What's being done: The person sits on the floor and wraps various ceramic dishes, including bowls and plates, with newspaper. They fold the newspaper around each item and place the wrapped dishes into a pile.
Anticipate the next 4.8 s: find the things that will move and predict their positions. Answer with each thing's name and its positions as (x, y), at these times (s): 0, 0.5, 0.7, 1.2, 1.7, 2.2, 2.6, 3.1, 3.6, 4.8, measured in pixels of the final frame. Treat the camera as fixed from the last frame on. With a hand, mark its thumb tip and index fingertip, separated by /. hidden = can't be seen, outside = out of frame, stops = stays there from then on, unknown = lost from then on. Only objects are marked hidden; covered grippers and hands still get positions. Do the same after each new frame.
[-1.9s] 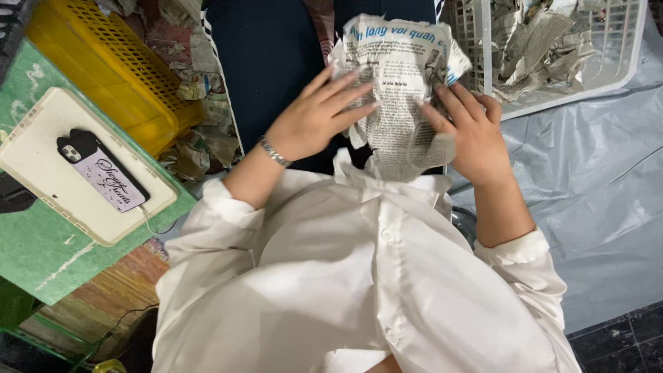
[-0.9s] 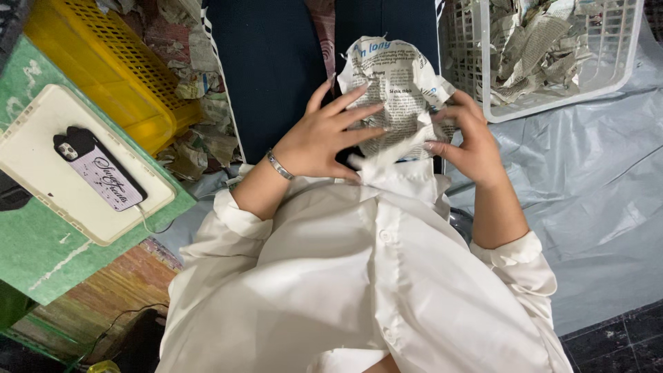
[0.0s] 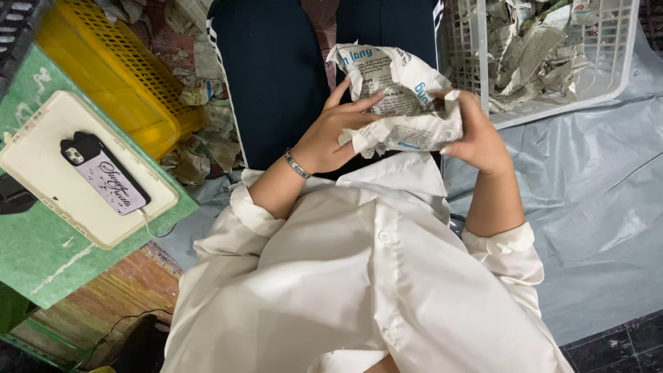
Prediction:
newspaper sheet with blue headline: (396, 100) (387, 97) (387, 92) (394, 109) (389, 103) (398, 93) (399, 95) (399, 87) (384, 86) (415, 105)
left hand: (373, 134)/(389, 128) (378, 157)/(391, 105) (377, 136)/(391, 107) (373, 168)/(376, 149) (350, 143)/(341, 119) (410, 148)/(425, 111) (405, 148)/(411, 99) (402, 151)/(407, 100) (406, 142)/(412, 83) (411, 125)/(411, 68)
right hand: (438, 151)/(443, 101) (430, 126)/(430, 101) (430, 117)/(433, 93) (436, 118)/(438, 110) (433, 103)/(436, 97) (442, 93)/(445, 85) (457, 99)/(501, 74) (399, 115)/(399, 85) (423, 96)/(429, 64) (435, 153)/(439, 144)

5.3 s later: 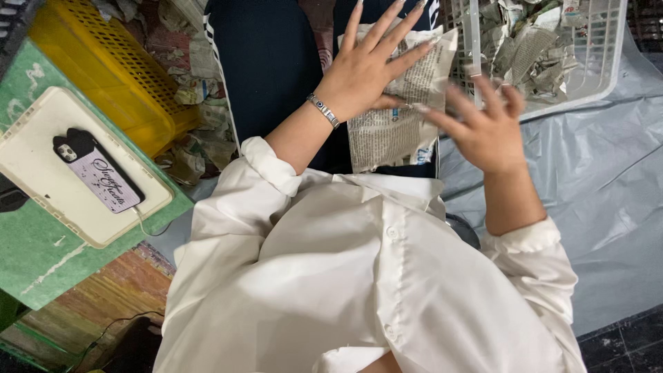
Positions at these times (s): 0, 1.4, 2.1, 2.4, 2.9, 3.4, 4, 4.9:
newspaper sheet with blue headline: (399, 102) (396, 79) (422, 67) (425, 76) (386, 91) (390, 84) outside outside
left hand: (401, 111)/(430, 45) (364, 76)/(343, 47) (417, 100)/(419, 54) (410, 113)/(403, 64) (392, 120)/(385, 54) (382, 121)/(378, 60) outside outside
right hand: (441, 113)/(423, 101) (430, 84)/(445, 65) (429, 122)/(443, 99) (432, 102)/(431, 104) (405, 123)/(388, 104) (390, 137)/(382, 108) outside outside

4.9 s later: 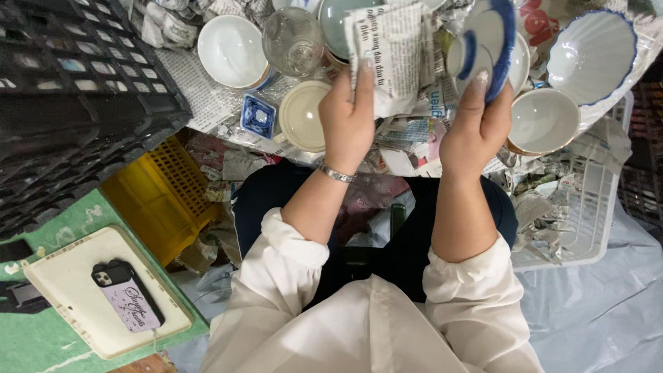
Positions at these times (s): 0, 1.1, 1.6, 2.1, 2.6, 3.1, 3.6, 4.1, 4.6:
blue and white ceramic plate: (483, 50) (407, 58) (393, 62) (393, 62) hidden hidden hidden hidden hidden
bowl wrapped in blue-printed newspaper: hidden outside outside outside (355, 36) (358, 71) (412, 70) (395, 53) (391, 47)
left hand: (368, 70)/(370, 66) (377, 92)/(366, 56) (333, 69)/(320, 33) (340, 64)/(335, 30) (318, 103)/(313, 2) (326, 110)/(379, 7) (365, 102)/(365, 67) (337, 77)/(346, 59) (327, 91)/(335, 63)
right hand: (474, 77)/(475, 65) (382, 115)/(394, 64) outside outside (377, 83)/(389, 88) (362, 133)/(431, 63) (520, 63)/(509, 42) (436, 75)/(465, 44) (448, 61)/(440, 60)

